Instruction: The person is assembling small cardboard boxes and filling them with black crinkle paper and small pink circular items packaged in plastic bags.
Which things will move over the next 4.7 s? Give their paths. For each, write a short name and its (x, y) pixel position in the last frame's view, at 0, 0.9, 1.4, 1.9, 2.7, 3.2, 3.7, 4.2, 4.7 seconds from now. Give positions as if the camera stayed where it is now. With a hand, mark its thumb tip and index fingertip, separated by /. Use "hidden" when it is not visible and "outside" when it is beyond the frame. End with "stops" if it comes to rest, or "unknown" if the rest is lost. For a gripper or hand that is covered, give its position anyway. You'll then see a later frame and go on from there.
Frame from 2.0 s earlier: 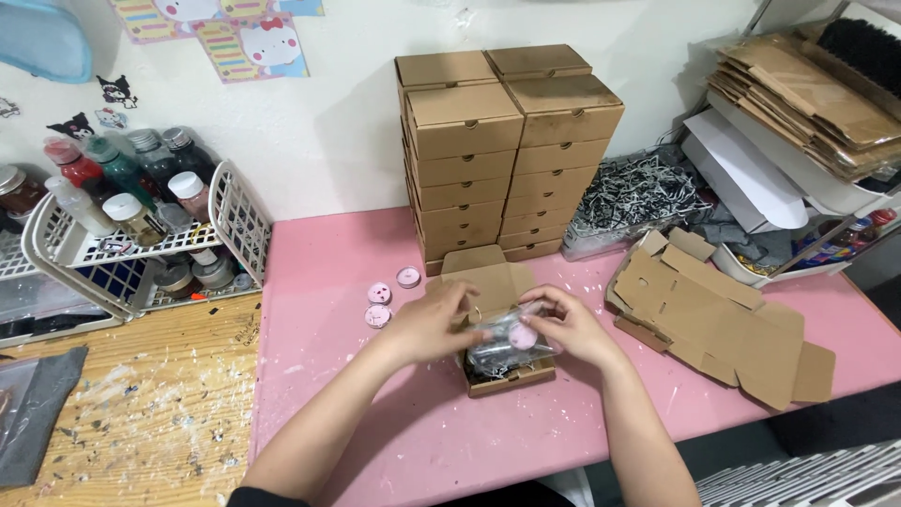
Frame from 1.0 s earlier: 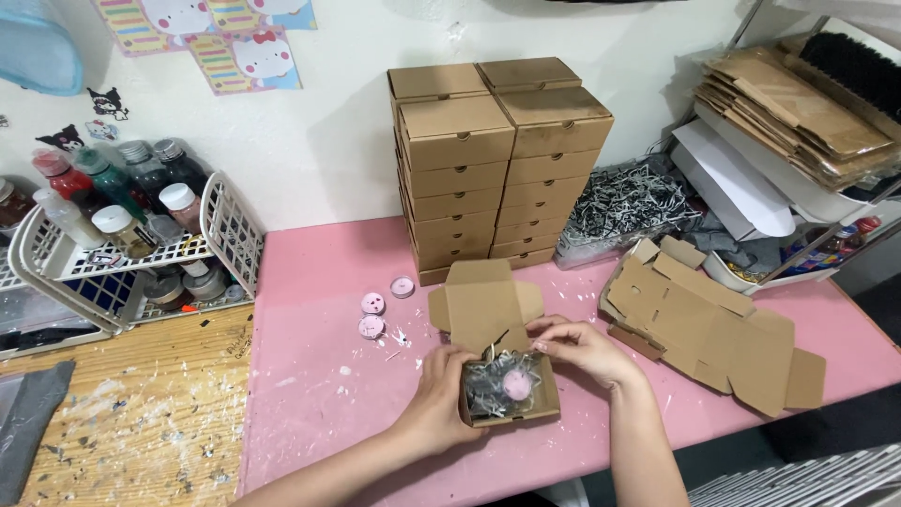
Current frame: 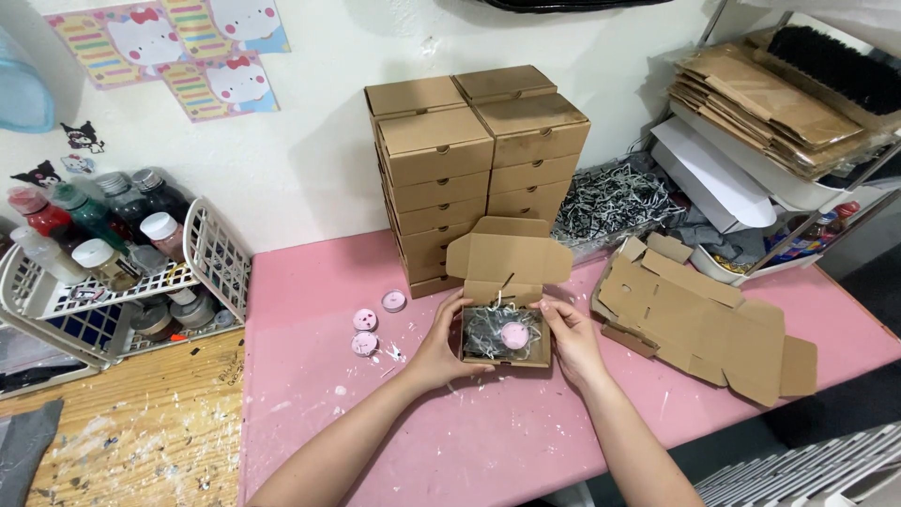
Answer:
small brown cardboard box: (505, 317) (499, 316) (496, 321) (494, 320) (492, 318) (394, 297) (352, 249) (361, 241) (368, 239)
left hand: (491, 373)/(471, 299) (484, 348)/(455, 289) (484, 345)/(446, 288) (473, 330)/(465, 300) (481, 355)/(468, 307) (365, 324)/(373, 268) (347, 275)/(322, 238) (356, 261)/(327, 232) (468, 264)/(466, 246)
right hand: (547, 306)/(535, 308) (508, 340)/(546, 285) (524, 321)/(529, 293) (519, 335)/(515, 305) (515, 347)/(513, 309) (535, 317)/(523, 293) (529, 320)/(526, 305) (528, 318)/(526, 302) (600, 280)/(622, 264)

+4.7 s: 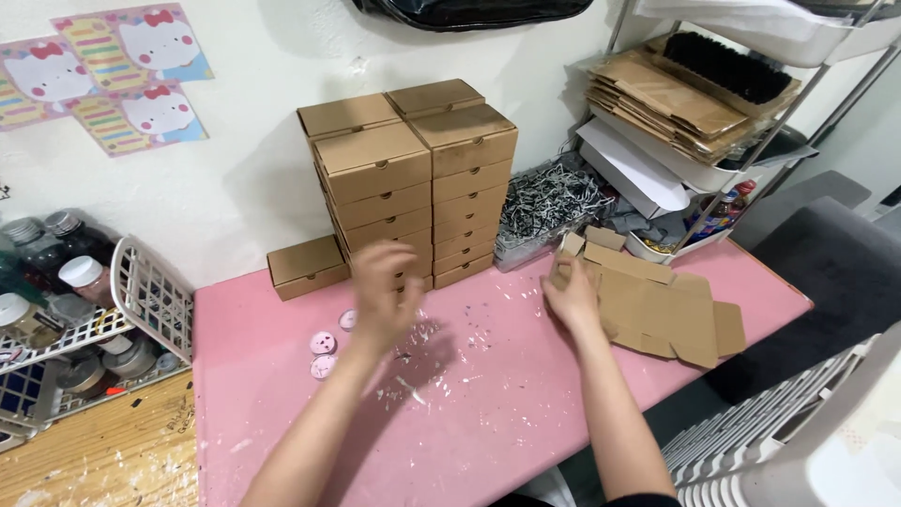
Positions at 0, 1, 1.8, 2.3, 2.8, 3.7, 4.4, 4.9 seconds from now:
foldable cardboard box blank: (648, 300) (598, 260) (514, 297) (533, 300) (531, 319) (548, 293) (534, 310) (497, 330)
left hand: (414, 276)/(409, 258) (542, 285)/(539, 271) (493, 357)/(485, 295) (475, 300)/(454, 289) (488, 352)/(490, 272) (518, 333)/(493, 289) (484, 337)/(487, 315) (444, 356)/(444, 321)
right hand: (546, 275)/(564, 257) (592, 311)/(596, 310) (526, 386)/(521, 381) (599, 382)/(609, 310) (559, 349)/(583, 302) (556, 348)/(593, 303) (537, 349)/(555, 321) (531, 321)/(528, 311)

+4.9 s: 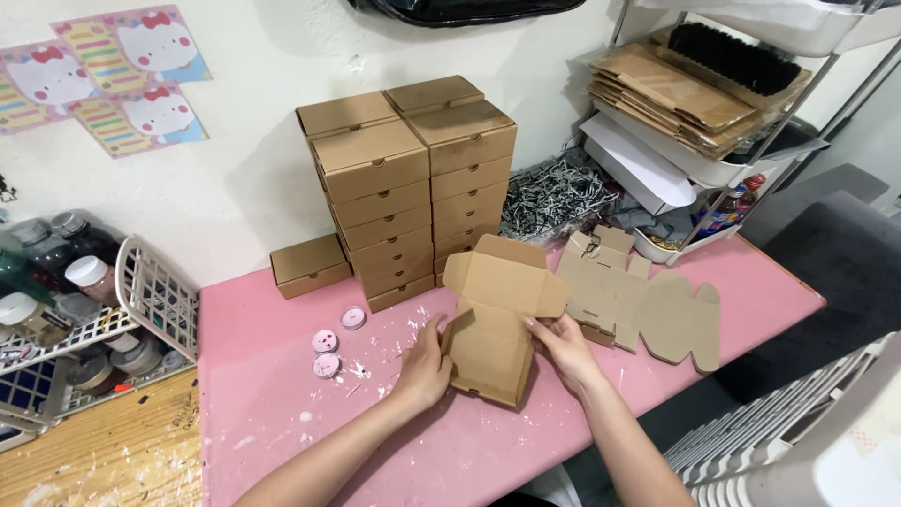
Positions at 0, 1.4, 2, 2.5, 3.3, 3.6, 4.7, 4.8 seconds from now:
foldable cardboard box blank: (496, 331) (466, 311) (477, 315) (476, 327) (476, 327) (476, 327) (464, 316) (464, 317)
bunch of black crinkle paper: hidden (538, 197) (535, 173) (548, 193) (473, 196) (482, 293) (458, 327) (457, 325)
left hand: (442, 358)/(442, 322) (464, 359)/(446, 317) (505, 373)/(493, 319) (531, 212)/(537, 175) (445, 223)/(458, 192) (470, 315)/(483, 293) (465, 381)/(461, 354) (463, 375)/(462, 333)
right hand: (530, 322)/(527, 312) (541, 208)/(535, 199) (543, 175)/(541, 160) (541, 212)/(546, 179) (558, 188)/(544, 168) (556, 184)/(546, 157) (495, 295)/(489, 285) (496, 308)/(495, 302)

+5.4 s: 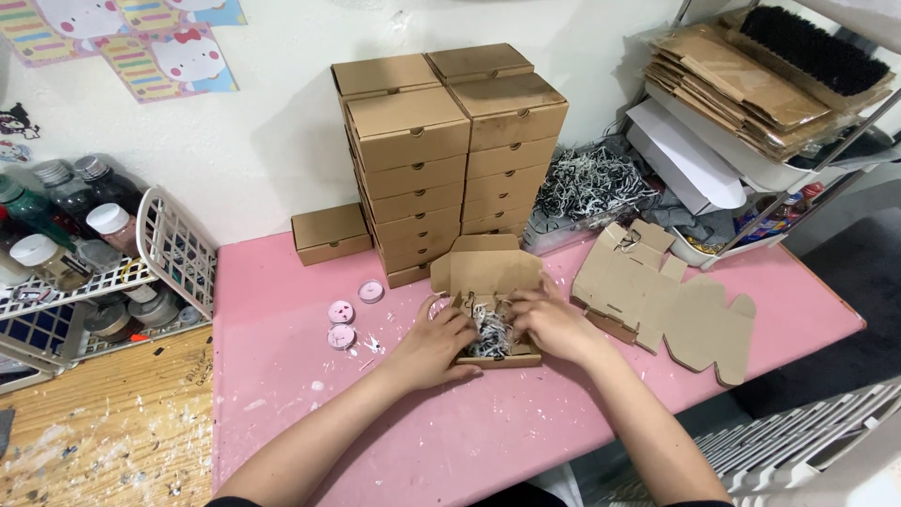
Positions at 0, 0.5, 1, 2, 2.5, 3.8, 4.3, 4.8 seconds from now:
left hand: (478, 375)/(475, 336) (481, 373)/(474, 321) (484, 379)/(481, 356) (552, 246)/(545, 185) (513, 299)/(530, 293) (494, 382)/(505, 354) (479, 381)/(482, 364) (475, 379)/(476, 366)
right hand: (529, 327)/(510, 333) (521, 341)/(499, 331) (573, 214)/(571, 193) (584, 217)/(573, 209) (571, 320)/(563, 314) (529, 326)/(532, 321) (533, 332)/(535, 326) (555, 220)/(558, 215)

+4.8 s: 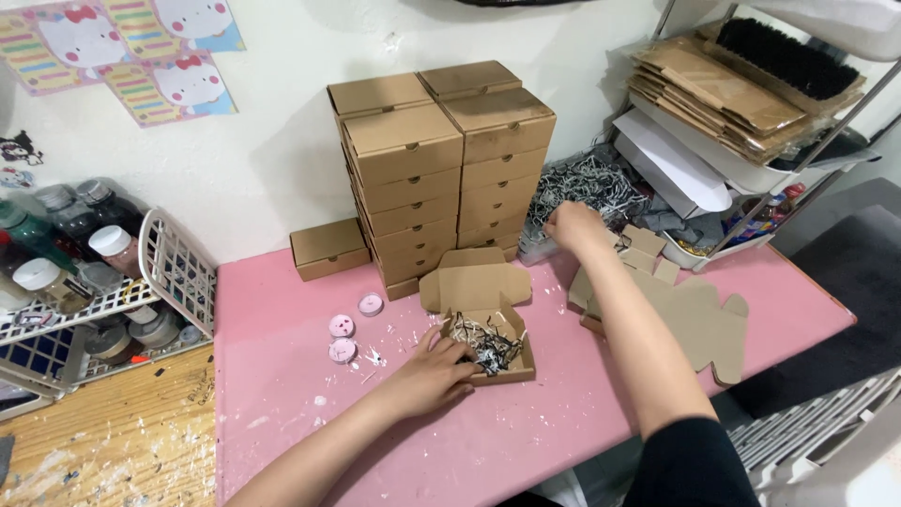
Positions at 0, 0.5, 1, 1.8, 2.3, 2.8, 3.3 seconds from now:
empty clear plastic bag: hidden hidden (546, 228) (585, 184) (534, 261) (434, 331) (433, 338)
left hand: (472, 390)/(473, 377) (474, 390)/(479, 371) (473, 390)/(479, 371) (479, 392)/(484, 348) (489, 341)/(486, 296) (435, 298)/(437, 294) (442, 308)/(439, 303)
right hand: (547, 231)/(549, 226) (541, 239)/(540, 218) (557, 214)/(555, 196) (610, 186)/(606, 171) (566, 260)/(571, 233) (467, 310)/(469, 301) (468, 325)/(466, 296)

